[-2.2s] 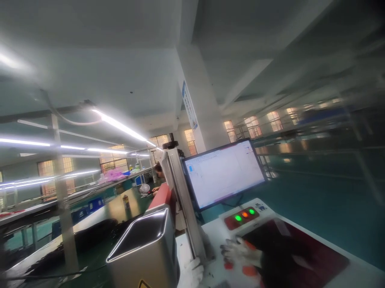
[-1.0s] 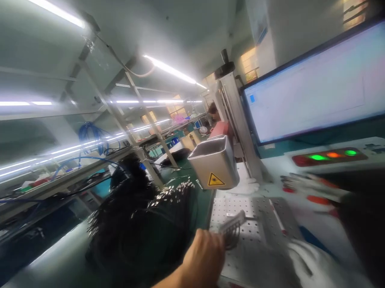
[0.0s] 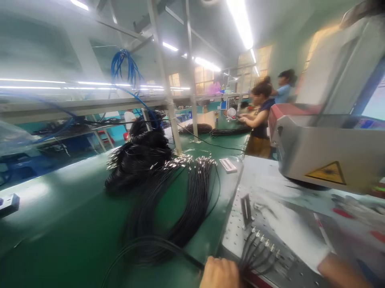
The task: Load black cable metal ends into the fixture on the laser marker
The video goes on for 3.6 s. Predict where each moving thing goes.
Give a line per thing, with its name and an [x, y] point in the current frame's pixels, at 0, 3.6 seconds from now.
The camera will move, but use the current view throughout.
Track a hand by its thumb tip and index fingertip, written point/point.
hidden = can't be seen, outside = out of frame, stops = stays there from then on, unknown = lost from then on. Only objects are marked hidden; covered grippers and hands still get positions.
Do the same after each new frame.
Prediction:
hinged metal cable fixture: [262, 240] [256, 234]
left hand: [221, 269]/[225, 273] [153, 246]/[150, 243]
right hand: [270, 211]/[259, 199] [281, 260]/[275, 249]

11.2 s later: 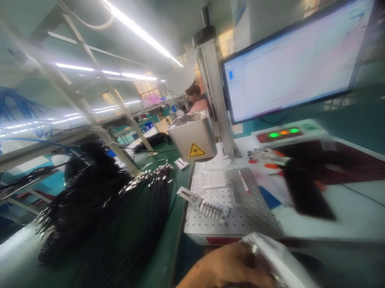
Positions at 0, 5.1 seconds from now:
bunch of black metal-tipped cables: [256, 258] [151, 199]
left hand: outside/[275, 270] [171, 196]/[172, 199]
right hand: [249, 232]/[246, 236] [240, 237]/[233, 250]

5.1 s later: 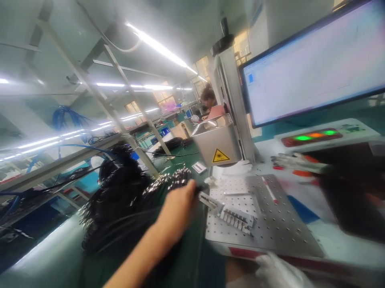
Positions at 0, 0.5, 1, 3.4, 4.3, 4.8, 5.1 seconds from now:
hinged metal cable fixture: [232, 216] [228, 210] [227, 211] hidden [231, 209] stops
bunch of black metal-tipped cables: [177, 200] [221, 237] [221, 244] [215, 236] [215, 236] [217, 237] [218, 238]
left hand: [195, 198]/[196, 202] [237, 232]/[232, 231] [237, 235]/[234, 235] [232, 221]/[226, 228] [226, 226]/[223, 230] [229, 231]/[227, 232] [230, 231]/[228, 233]
right hand: [268, 249]/[261, 263] [258, 229]/[252, 214] [256, 232]/[252, 223] unknown

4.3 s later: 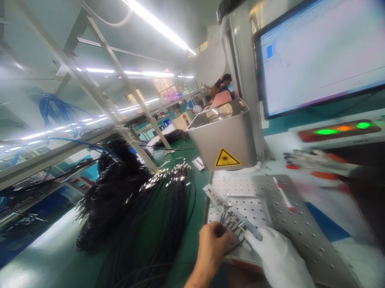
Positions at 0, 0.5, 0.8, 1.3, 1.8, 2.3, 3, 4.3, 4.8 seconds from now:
left hand: [229, 235]/[225, 240] [232, 240]/[230, 243] [233, 241]/[230, 244] [235, 243]/[230, 244] [227, 234]/[222, 240] stops
right hand: [265, 244]/[249, 234] [266, 244]/[248, 234] [262, 240]/[249, 234] [251, 235]/[244, 232] [249, 228]/[245, 224] [248, 229]/[245, 225] [256, 242]/[240, 233] [246, 224]/[244, 220] [250, 231]/[235, 225]

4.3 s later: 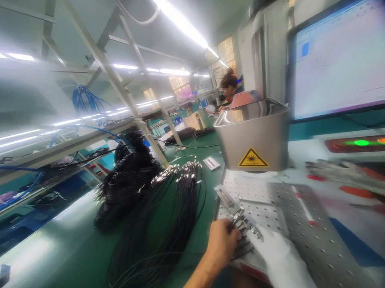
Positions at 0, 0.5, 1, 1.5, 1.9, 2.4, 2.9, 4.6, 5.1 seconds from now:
bunch of black metal-tipped cables: [225, 248] [224, 250] [223, 249] [225, 249] [225, 250] [226, 251] [224, 249] [224, 248] [219, 255]
left hand: [234, 233]/[232, 238] [236, 235]/[232, 238] [232, 227]/[229, 230] [230, 232]/[231, 231] [232, 231]/[232, 233] [234, 232]/[236, 235] [229, 228]/[232, 229] [237, 231]/[240, 236] [264, 270]/[261, 262]
right hand: [256, 229]/[254, 225] [261, 237]/[244, 228] [262, 237]/[243, 229] [264, 235]/[245, 229] [262, 233]/[245, 230] [261, 236]/[243, 228] [252, 228]/[241, 224] [273, 218]/[259, 211] unknown

